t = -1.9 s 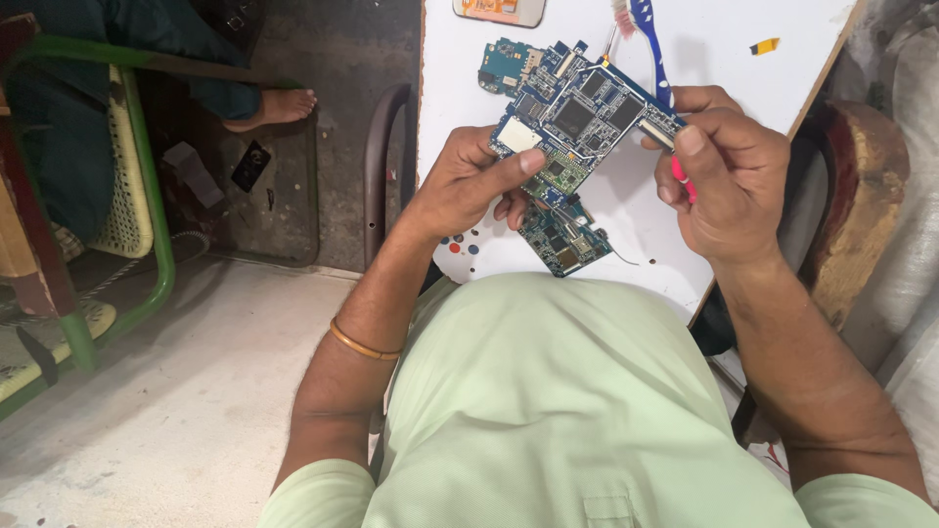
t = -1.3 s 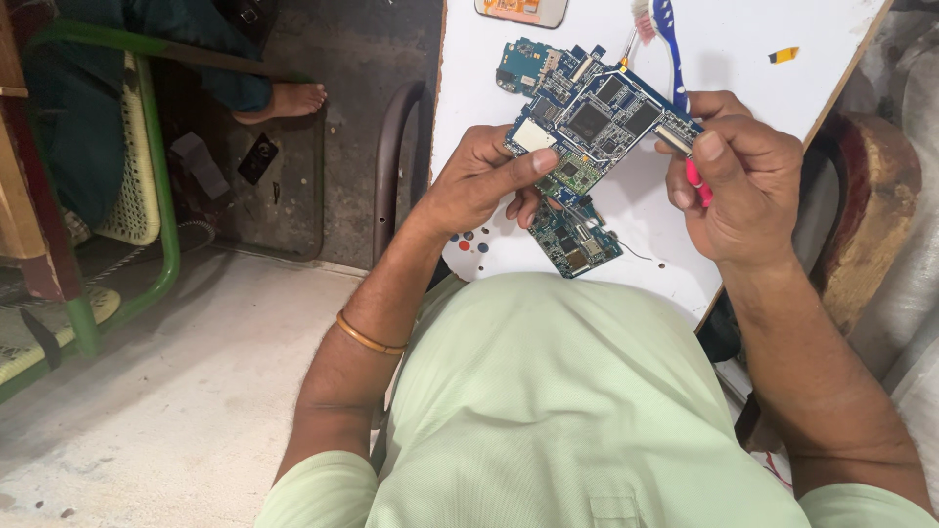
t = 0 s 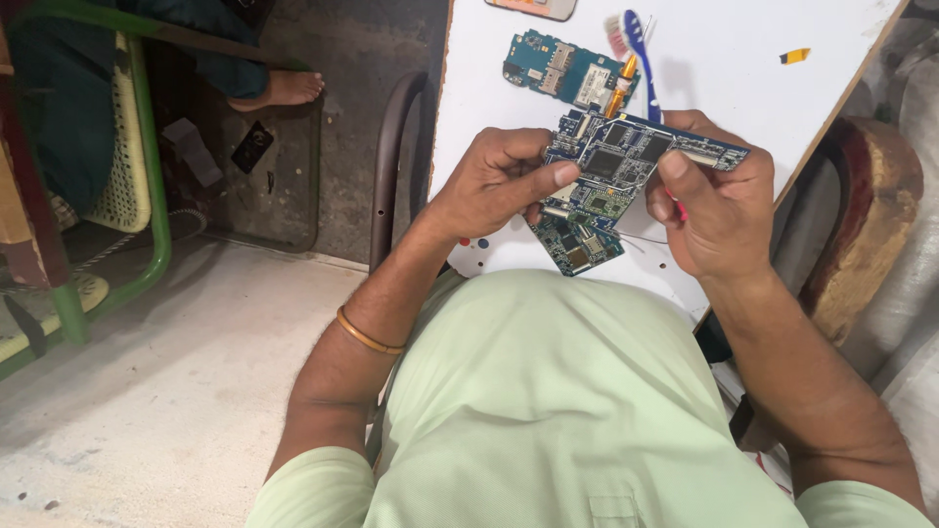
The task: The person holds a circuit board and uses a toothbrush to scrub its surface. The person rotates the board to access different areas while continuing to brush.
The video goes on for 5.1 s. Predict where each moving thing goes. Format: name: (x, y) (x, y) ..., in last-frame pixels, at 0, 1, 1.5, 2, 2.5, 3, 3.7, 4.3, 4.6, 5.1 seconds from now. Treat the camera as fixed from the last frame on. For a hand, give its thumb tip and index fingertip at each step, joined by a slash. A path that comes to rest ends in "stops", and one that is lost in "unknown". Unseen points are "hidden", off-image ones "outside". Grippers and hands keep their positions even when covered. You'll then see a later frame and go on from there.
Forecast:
large blue L-shaped circuit board: (613, 164) (603, 135) (608, 133) (610, 129) (616, 129) (620, 126) (619, 129) (621, 129) (617, 128) (625, 125)
blue and pink toothbrush: (656, 114) (625, 124) (634, 120) (636, 120) (646, 118) (652, 115) (650, 119) (654, 115) (661, 110) (672, 103)
left hand: (570, 169)/(555, 192) (547, 139)/(552, 174) (548, 141)/(557, 178) (532, 119)/(556, 167) (531, 113)/(567, 138) (537, 124)/(563, 132) (538, 124)/(561, 136) (544, 121)/(559, 96) (549, 127)/(568, 67) (557, 131)/(577, 71)
right hand: (669, 156)/(650, 136) (651, 158)/(634, 160) (656, 154)/(639, 161) (652, 158)/(646, 170) (654, 162)/(642, 171) (657, 163)/(648, 163) (656, 164)/(649, 162) (653, 172)/(640, 177) (647, 166)/(642, 173) (652, 163)/(649, 168)

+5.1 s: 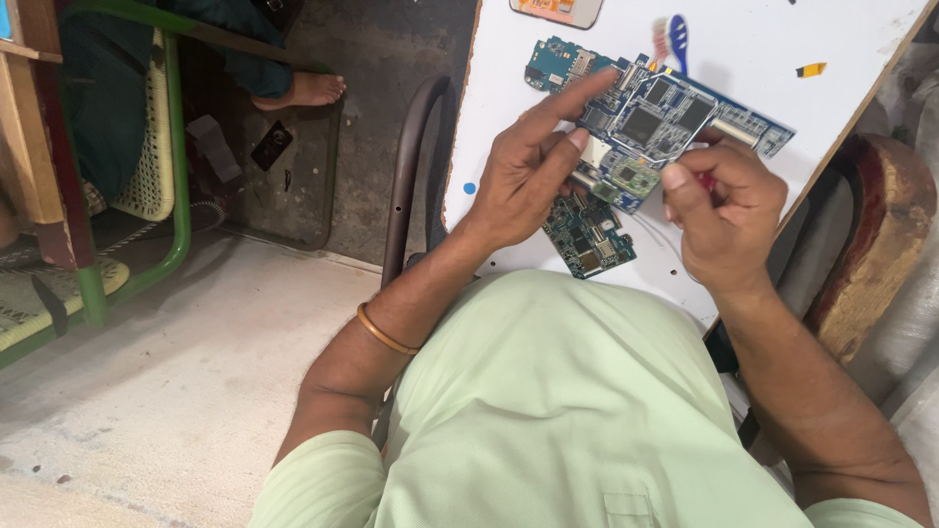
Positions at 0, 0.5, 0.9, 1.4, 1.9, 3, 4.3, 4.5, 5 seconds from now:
large blue L-shaped circuit board: (646, 131) (665, 124) (653, 131) (650, 129) (638, 137) (650, 133) stops
blue and pink toothbrush: (693, 111) (711, 98) (709, 105) (707, 103) (695, 110) (708, 103) stops
left hand: (579, 134)/(602, 76) (599, 206)/(616, 139) (586, 192)/(600, 158) (580, 197)/(598, 155) (574, 186)/(584, 168) (595, 207)/(605, 169) (576, 190)/(586, 164) (572, 182)/(581, 156) (574, 181)/(585, 153)
right hand: (671, 169)/(667, 174) (701, 157)/(687, 174) (687, 167)/(680, 171) (684, 163)/(676, 167) (670, 169)/(667, 177) (680, 144)/(674, 162) (672, 168)/(672, 171) (667, 172)/(667, 183) (667, 162)/(665, 176)

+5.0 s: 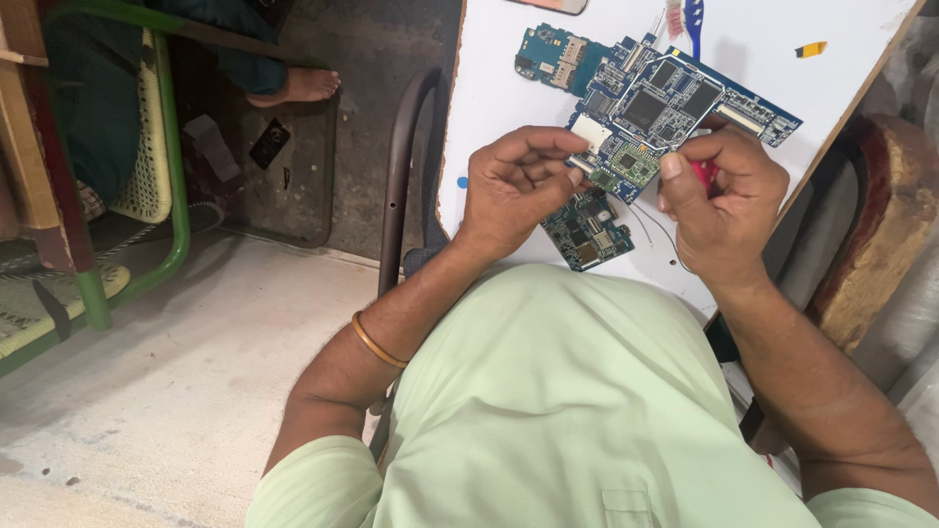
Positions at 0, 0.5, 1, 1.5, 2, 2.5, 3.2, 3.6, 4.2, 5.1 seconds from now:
large blue L-shaped circuit board: (648, 114) (623, 127) (621, 131) (620, 136) (620, 136) (618, 137) (623, 146) (616, 154) (613, 155) (637, 106)
blue and pink toothbrush: (701, 88) (772, 78) (800, 80) (780, 73) (774, 70) (749, 69) (738, 88) (727, 94) (725, 93) (754, 91)
left hand: (569, 173)/(580, 144) (555, 187)/(554, 167) (559, 194)/(558, 178) (560, 200)/(559, 183) (560, 202)/(561, 186) (555, 200)/(557, 186) (542, 115)/(563, 89) (579, 102)/(599, 82) (575, 104)/(596, 88) (538, 145)/(553, 121)
right hand: (665, 152)/(663, 166) (720, 144)/(730, 121) (700, 135)/(743, 95) (708, 130)/(733, 100) (708, 131)/(731, 93) (757, 108)/(716, 110) (750, 118)/(718, 141) (737, 127)/(709, 146) (733, 128)/(708, 145) (744, 132)/(729, 146)

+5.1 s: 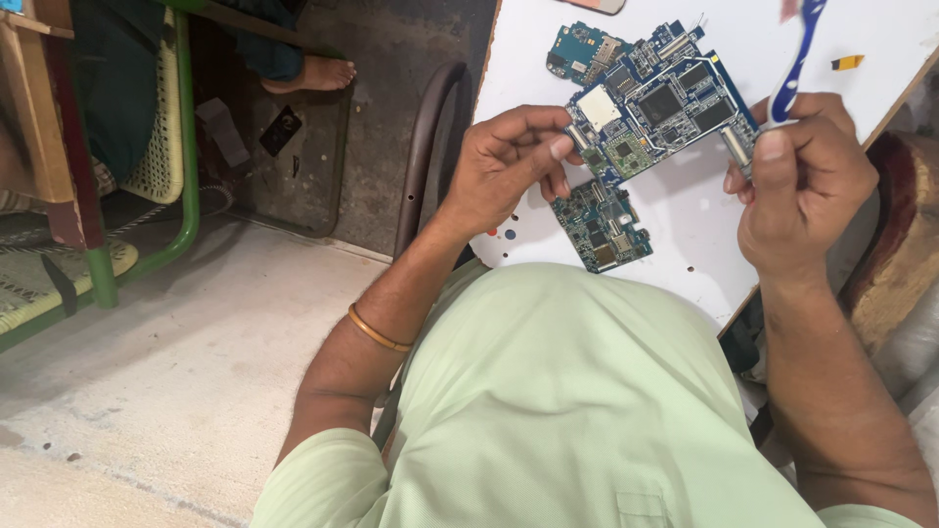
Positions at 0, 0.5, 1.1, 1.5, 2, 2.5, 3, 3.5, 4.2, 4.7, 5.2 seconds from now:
large blue L-shaped circuit board: (662, 110) (645, 108) (639, 103) (645, 120) (646, 124) (649, 133) (653, 120) (663, 120) (675, 115) (667, 127) (656, 140)
blue and pink toothbrush: (782, 100) (733, 116) (740, 99) (753, 90) (757, 88) (750, 95) (753, 98) (762, 99) (777, 102) (774, 104) (758, 105)
left hand: (560, 145)/(575, 121) (544, 119)/(564, 98) (538, 120)/(548, 116) (549, 143)/(553, 133) (559, 156)/(553, 153) (558, 167)/(550, 174) (557, 160)/(566, 149) (571, 166)/(575, 162) (574, 163)/(587, 140) (567, 160)/(562, 89) (570, 172)/(570, 132)
right hand: (770, 140)/(751, 154) (730, 162)/(714, 183) (752, 142)/(720, 156) (687, 155)/(716, 144) (707, 147)/(716, 132) (768, 123)/(724, 156) (765, 127)/(730, 167) (773, 128)/(745, 161) (778, 139)/(755, 173) (776, 140)/(751, 171) (763, 143)/(737, 164)

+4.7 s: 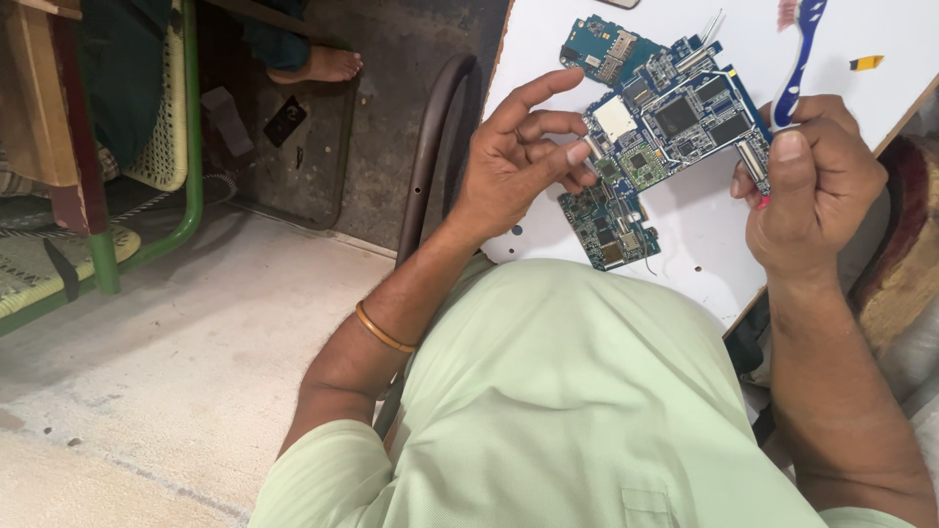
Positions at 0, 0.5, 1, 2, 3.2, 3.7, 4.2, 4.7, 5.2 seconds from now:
large blue L-shaped circuit board: (678, 122) (666, 134) (668, 135) (657, 124) (642, 117) (631, 121) (627, 128) (638, 115) (642, 117)
blue and pink toothbrush: (786, 100) (770, 101) (773, 100) (750, 103) (720, 114) (709, 120) (702, 131) (712, 117) (716, 115)
left hand: (575, 154)/(572, 82) (577, 166)/(578, 126) (581, 169)/(590, 111) (573, 146)/(585, 90) (585, 147)/(578, 62) (600, 151)/(578, 68) (599, 155)/(575, 73) (552, 122)/(577, 58) (551, 122)/(580, 62)
right hand: (788, 136)/(760, 169) (775, 139)/(747, 160) (778, 140)/(750, 162) (747, 140)/(725, 167) (702, 153)/(704, 167) (690, 159)/(696, 165) (680, 167)/(691, 169) (702, 150)/(702, 176) (708, 154)/(704, 172)

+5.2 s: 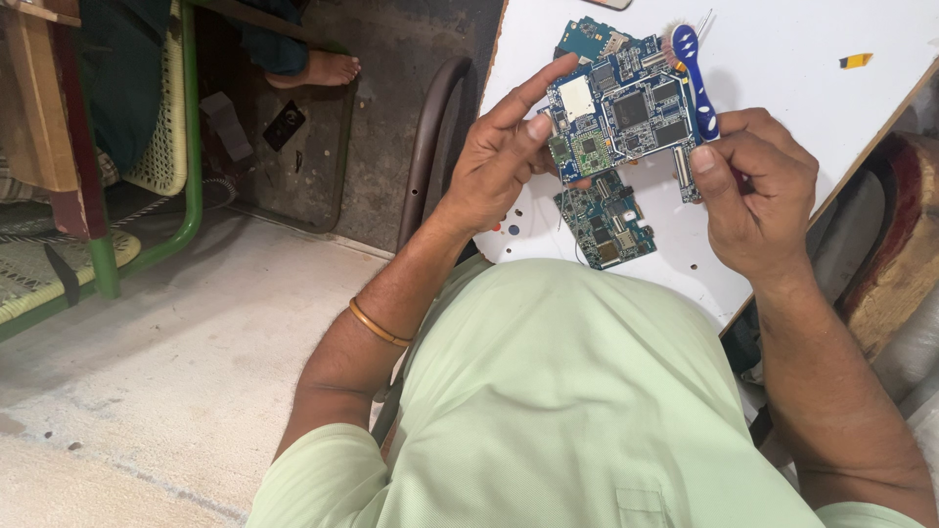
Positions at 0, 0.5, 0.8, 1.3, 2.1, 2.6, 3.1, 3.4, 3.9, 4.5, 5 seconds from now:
large blue L-shaped circuit board: (632, 117) (633, 117) (637, 116) (639, 110) (649, 111) (644, 122) (639, 127) (637, 130) (629, 140) (622, 138) (633, 114)
blue and pink toothbrush: (706, 114) (708, 112) (718, 109) (733, 97) (735, 90) (729, 97) (721, 103) (717, 106) (711, 121) (700, 122) (707, 100)
left hand: (542, 123)/(570, 64) (541, 123)/(567, 67) (546, 123)/(568, 74) (551, 129)/(565, 78) (565, 146)/(570, 80) (567, 153)/(568, 104) (565, 161)/(562, 118) (561, 156)/(545, 153) (569, 155)/(534, 155) (563, 149)/(538, 153) (542, 122)/(567, 156)
right hand: (698, 153)/(695, 172) (698, 149)/(696, 171) (712, 144)/(700, 164) (680, 152)/(704, 144) (705, 141)/(709, 170) (699, 145)/(702, 161) (690, 154)/(701, 176) (686, 161)/(699, 170) (672, 174)/(696, 166) (671, 169)/(687, 176) (690, 134)/(683, 160)

